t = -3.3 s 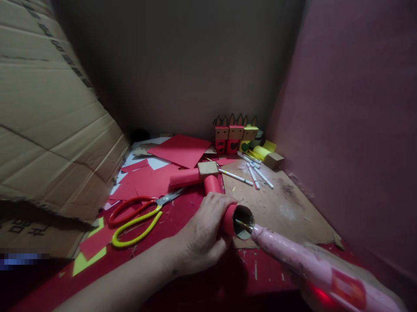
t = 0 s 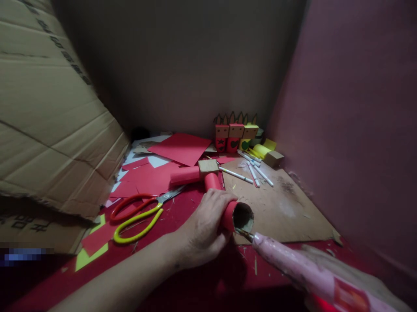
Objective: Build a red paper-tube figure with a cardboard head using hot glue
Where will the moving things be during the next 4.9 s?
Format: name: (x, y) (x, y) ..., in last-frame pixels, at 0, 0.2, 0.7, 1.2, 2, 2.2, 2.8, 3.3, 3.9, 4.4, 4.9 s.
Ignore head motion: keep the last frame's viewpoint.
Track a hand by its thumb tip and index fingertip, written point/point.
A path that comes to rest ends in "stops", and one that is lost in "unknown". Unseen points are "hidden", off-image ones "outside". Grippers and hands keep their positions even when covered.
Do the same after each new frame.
pink hot glue gun: hidden hidden hidden (339, 256) (336, 254) (334, 253) (296, 202) (289, 193) (293, 202) stops
short red paper tube: (235, 216) (235, 216) (237, 214) (236, 213) (237, 216) (237, 216) (224, 197) (194, 173) (180, 167) (160, 156) (171, 172)
left hand: (223, 227)/(242, 204) (223, 228)/(242, 203) (223, 229)/(242, 205) (230, 225)/(242, 204) (227, 230)/(243, 208) (227, 229)/(242, 206) (232, 214)/(233, 190) (208, 191)/(204, 168) (195, 183)/(191, 166) (179, 170)/(172, 152) (186, 197)/(189, 166)

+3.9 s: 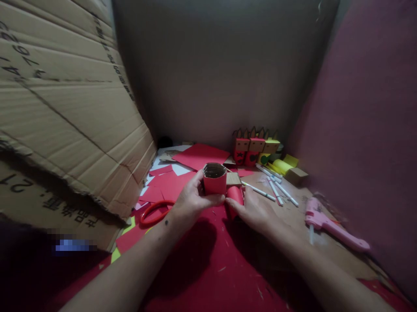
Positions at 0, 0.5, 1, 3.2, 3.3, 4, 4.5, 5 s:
short red paper tube: (214, 179) (199, 168) (213, 185) (211, 212) (209, 213) (209, 216) stops
red tube figure with cardboard head: (234, 187) (229, 188) (237, 187) hidden (234, 193) (222, 197) (230, 185) (234, 184)
left hand: (226, 196)/(221, 179) (213, 182)/(206, 164) (223, 209)/(224, 179) (221, 227)/(219, 209) (221, 224)/(217, 211) (221, 221)/(217, 196) (219, 221)/(218, 210) (208, 205)/(193, 172)
right hand: (229, 196)/(237, 190) (218, 177)/(232, 174) (237, 168)/(242, 170) unknown

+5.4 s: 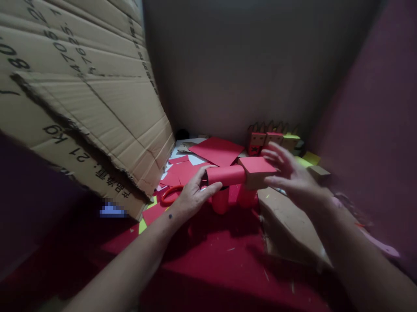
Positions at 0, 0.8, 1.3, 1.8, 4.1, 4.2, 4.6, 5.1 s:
left hand: (221, 182)/(219, 171) (226, 192)/(217, 163) (231, 202)/(222, 185) (227, 206)/(220, 185) (223, 198)/(221, 186) (223, 197)/(221, 187) stops
right hand: (263, 177)/(268, 142) (253, 199)/(249, 179) (253, 200)/(249, 176) (254, 201)/(251, 179) (251, 207)/(246, 187) (251, 207)/(246, 187) (250, 207)/(243, 181) (251, 208)/(243, 182)

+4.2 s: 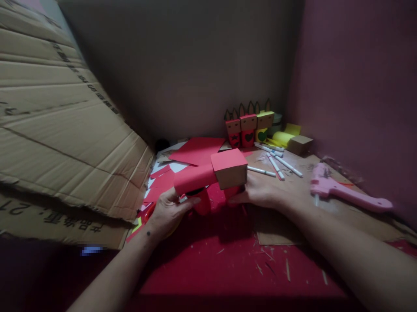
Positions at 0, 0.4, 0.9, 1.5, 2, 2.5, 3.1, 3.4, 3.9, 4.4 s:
left hand: (200, 200)/(198, 190) (197, 198)/(197, 189) (198, 199)/(196, 190) (201, 200)/(199, 186) (202, 196)/(199, 182) (204, 195)/(201, 183) (206, 204)/(201, 193) stops
right hand: (232, 202)/(224, 182) (231, 202)/(220, 177) (233, 203)/(220, 178) (232, 203)/(217, 173) (232, 203)/(218, 176) (233, 202)/(219, 180) (234, 202)/(219, 178) (234, 203)/(218, 173) (234, 203)/(216, 180) (233, 204)/(218, 181)

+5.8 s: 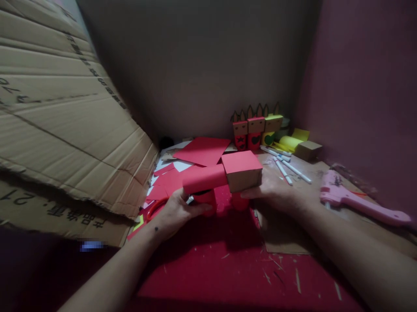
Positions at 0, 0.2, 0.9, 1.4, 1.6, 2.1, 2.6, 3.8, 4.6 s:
short red paper tube: (205, 201) (205, 201) (205, 202) (205, 203) (207, 201) (216, 188) (234, 162) (253, 138) (224, 164)
red tube figure with cardboard head: (231, 174) (231, 175) (232, 175) (231, 175) (234, 170) (246, 162) (256, 158) (265, 165) (247, 152)
left hand: (212, 207)/(208, 199) (213, 207)/(209, 201) (212, 209)/(208, 202) (212, 209)/(208, 201) (207, 207)/(206, 179) (192, 182)/(194, 172) (200, 192)/(202, 182) (204, 204)/(211, 191) (208, 183)/(209, 173)
right hand: (241, 197)/(231, 168) (241, 198)/(231, 170) (240, 198)/(230, 169) (237, 198)/(230, 173) (243, 192)/(234, 167) (255, 169)/(245, 165) (263, 156)/(249, 157) (270, 149)/(260, 149) (240, 167)/(256, 151)

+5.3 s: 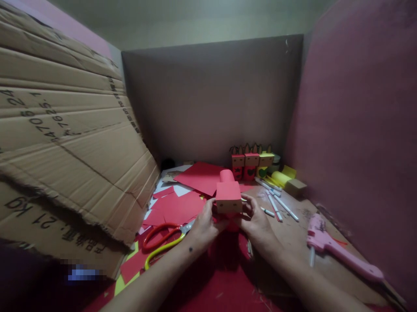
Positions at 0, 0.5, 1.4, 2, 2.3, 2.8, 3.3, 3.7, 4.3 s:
scissors with red and yellow handles: (166, 241) (166, 241) (166, 241) (166, 241) (166, 241) (166, 241) (172, 241) (170, 236) (172, 211)
left hand: (230, 220)/(225, 202) (231, 224)/(227, 209) (219, 225)/(225, 215) (220, 232)/(228, 218) (220, 232)/(228, 222) (214, 228)/(221, 213) (165, 252)/(179, 235) (161, 245)/(166, 226) (167, 216)/(168, 214)
right hand: (230, 218)/(238, 197) (229, 219)/(235, 199) (241, 227)/(233, 208) (233, 228)/(229, 215) (234, 228)/(233, 224) (241, 232)/(234, 224) (251, 201)/(248, 202) (262, 189)/(260, 189) (259, 196)/(266, 200)

